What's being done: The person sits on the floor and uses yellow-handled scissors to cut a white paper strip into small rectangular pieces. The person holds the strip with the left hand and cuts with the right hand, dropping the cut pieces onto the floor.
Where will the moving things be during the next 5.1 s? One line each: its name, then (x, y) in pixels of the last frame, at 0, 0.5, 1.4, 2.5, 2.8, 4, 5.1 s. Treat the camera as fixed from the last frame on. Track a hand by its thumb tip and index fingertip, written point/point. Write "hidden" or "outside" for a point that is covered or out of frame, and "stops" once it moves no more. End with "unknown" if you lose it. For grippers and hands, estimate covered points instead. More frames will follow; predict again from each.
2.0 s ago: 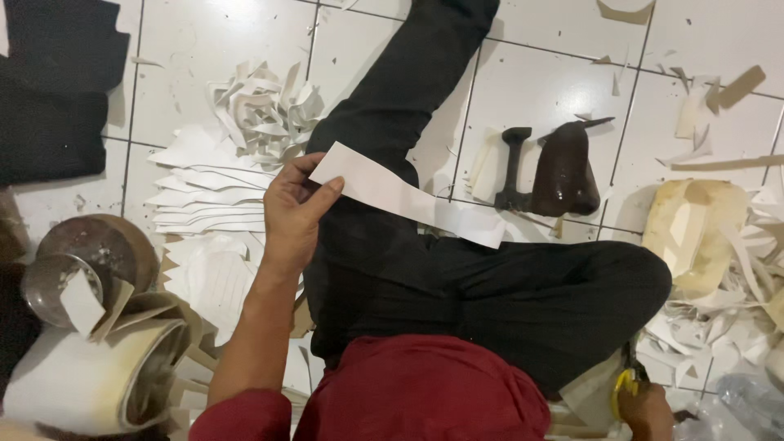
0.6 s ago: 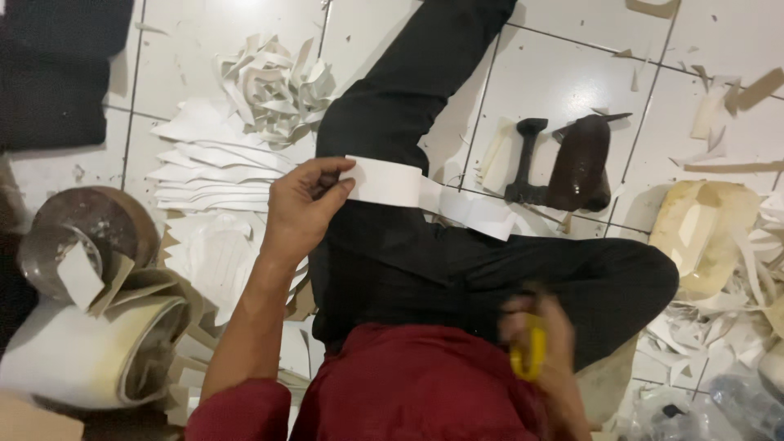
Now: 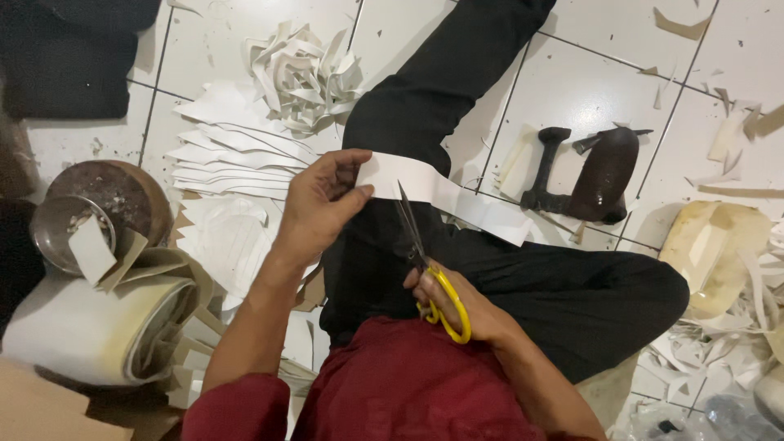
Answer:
long white paper strip: (436, 190) (441, 196) (442, 195) (444, 194) (456, 196) stops
left hand: (373, 191)/(369, 156) (355, 186)/(376, 171) (383, 200)/(378, 164) (392, 205)/(391, 175) (413, 204)/(412, 175) stops

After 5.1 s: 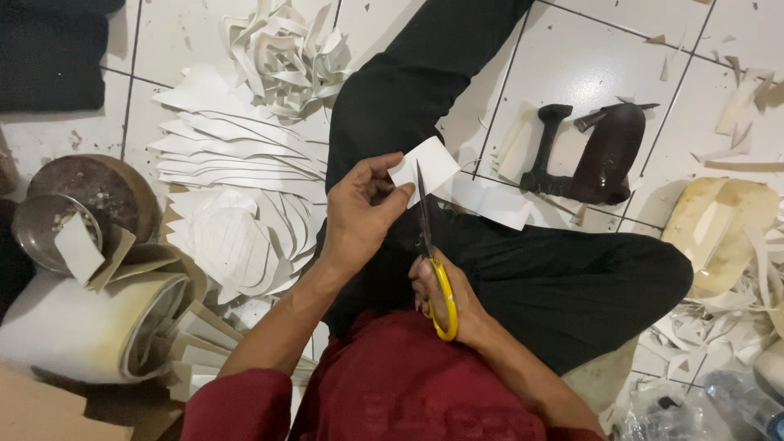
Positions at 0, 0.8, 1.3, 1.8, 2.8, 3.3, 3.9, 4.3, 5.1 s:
yellow-handled scissors: (430, 255) (433, 252) (428, 247) (427, 257) (524, 249) (491, 244) (401, 272) (417, 269) (442, 256)
long white paper strip: (452, 181) (456, 184) (457, 185) (472, 175) (506, 181) (434, 160) (409, 170) (429, 176) (462, 185)
left hand: (408, 190)/(400, 158) (414, 195)/(405, 164) (412, 204)/(406, 175) (387, 181)/(375, 155) (482, 167)/(489, 152) (390, 138)/(387, 120) (327, 157)/(321, 133) (363, 177)/(367, 156) (409, 199)/(409, 165)
right hand: (421, 263)/(408, 280) (427, 259)/(411, 279) (423, 258)/(408, 281) (419, 266)/(410, 287) (519, 261)/(487, 267) (488, 249)/(469, 260) (404, 287)/(388, 306) (408, 280)/(396, 304) (431, 267)/(417, 282)

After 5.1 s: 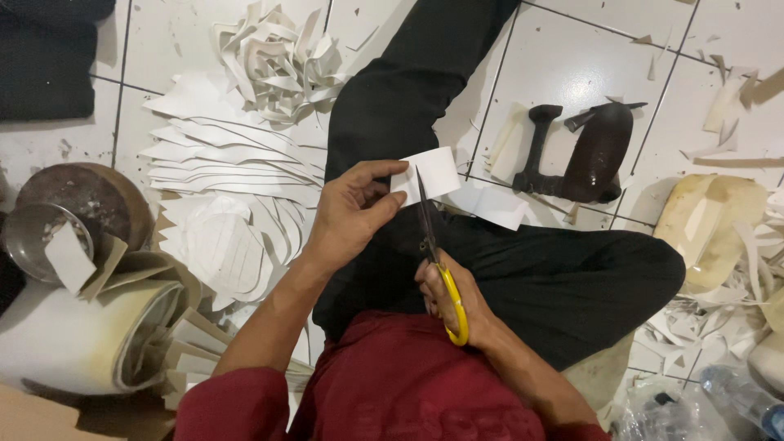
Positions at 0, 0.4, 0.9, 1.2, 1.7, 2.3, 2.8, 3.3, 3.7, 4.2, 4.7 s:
yellow-handled scissors: (436, 257) (436, 258) (433, 258) (433, 258) (434, 258) (433, 258) (434, 258) (432, 254) (429, 254) (480, 249) (502, 249)
long white paper strip: (454, 186) (455, 188) (453, 188) (452, 188) (453, 188) (455, 187) (456, 190) (459, 193) (477, 180) (477, 180) (501, 150)
left hand: (402, 202)/(401, 168) (400, 204)/(402, 167) (403, 197)/(401, 165) (397, 200)/(398, 167) (402, 196)/(401, 162) (407, 196)/(406, 162) (404, 197)/(402, 164) (409, 205)/(410, 172) (390, 179)/(380, 143) (454, 129)/(459, 85) (476, 157)/(480, 130)
right hand: (426, 269)/(412, 284) (425, 271)/(410, 273) (424, 270)/(411, 285) (424, 270)/(409, 281) (425, 268)/(411, 282) (419, 270)/(409, 274) (427, 271)/(410, 284) (424, 265)/(408, 281) (423, 262)/(414, 286) (470, 260)/(452, 269) (498, 261)/(463, 265)

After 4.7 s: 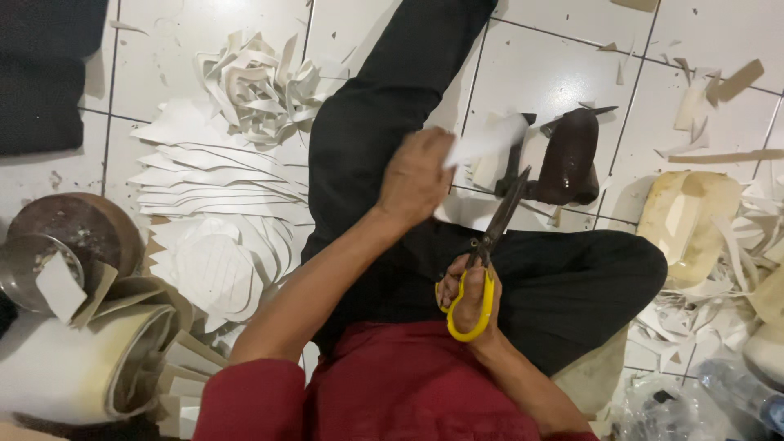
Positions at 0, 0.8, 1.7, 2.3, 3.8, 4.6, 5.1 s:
yellow-handled scissors: (483, 255) (393, 274) (411, 265) (423, 259) (432, 258) (430, 261) (454, 261)
long white paper strip: (475, 159) (400, 182) (413, 193) (429, 194) (450, 192) (444, 190) (417, 187)
left hand: (454, 167)/(456, 141) (346, 164)/(338, 141) (358, 184)/(372, 168) (390, 196)/(390, 169) (418, 193)/(414, 162) (407, 176)/(400, 146) (392, 176)/(387, 150)
right hand: (479, 266)/(448, 273) (394, 289)/(382, 310) (406, 275)/(393, 284) (416, 274)/(396, 283) (410, 280)/(400, 286) (419, 272)/(410, 288) (427, 274)/(423, 268)

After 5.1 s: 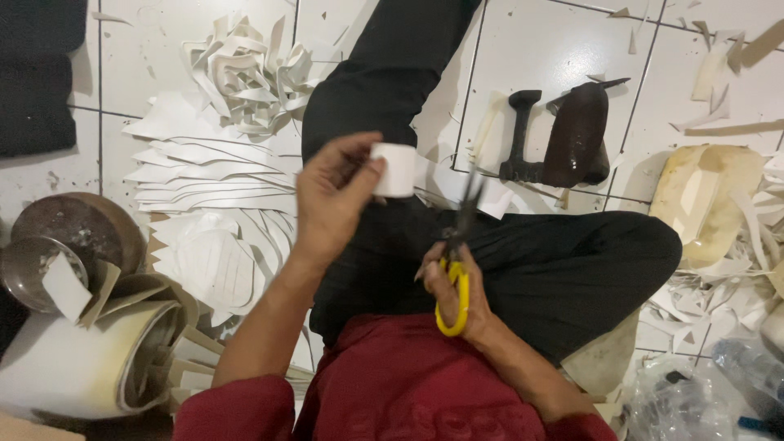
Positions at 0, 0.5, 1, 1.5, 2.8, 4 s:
yellow-handled scissors: (456, 251) (507, 221) (522, 214) (516, 212) (443, 252) (441, 255)
long white paper strip: (410, 179) (437, 194) (455, 188) (455, 190) (454, 167) (424, 166)
left hand: (386, 166)/(380, 139) (441, 255)/(467, 250) (446, 247)/(447, 216) (421, 213)/(426, 171) (420, 192)/(437, 140) (377, 129)/(376, 108)
right hand: (429, 265)/(424, 259) (481, 223)/(460, 234) (460, 223)/(483, 220) (456, 217)/(474, 215) (433, 263)/(422, 274) (435, 267)/(420, 276)

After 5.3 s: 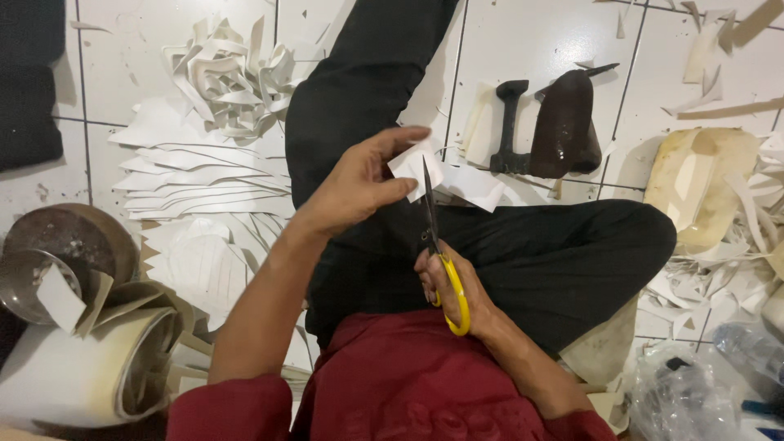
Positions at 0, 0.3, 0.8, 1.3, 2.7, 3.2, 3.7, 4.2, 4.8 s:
yellow-handled scissors: (436, 245) (437, 245) (439, 243) (440, 245) (435, 249) (450, 249) (453, 239) (426, 250) (431, 243)
long white paper strip: (441, 175) (445, 171) (448, 172) (447, 174) (444, 179) (431, 175) (407, 143) (418, 148) (438, 169)
small white paper piece: hidden hidden hidden hidden hidden (385, 180) (317, 105) (317, 97) (318, 88)
left hand: (420, 180)/(429, 127) (415, 183)/(428, 132) (415, 185)/(429, 132) (416, 186)/(432, 137) (413, 197)/(433, 148) (392, 185)/(410, 132) (303, 88)/(344, 64) (365, 127)/(382, 97) (392, 187)/(412, 144)
right hand: (431, 258)/(416, 271) (430, 259)/(413, 267) (434, 253)/(419, 262) (433, 256)/(420, 272) (421, 262)/(423, 286) (444, 258)/(428, 277) (443, 253)/(434, 267) (423, 269)/(410, 279) (429, 257)/(418, 272)

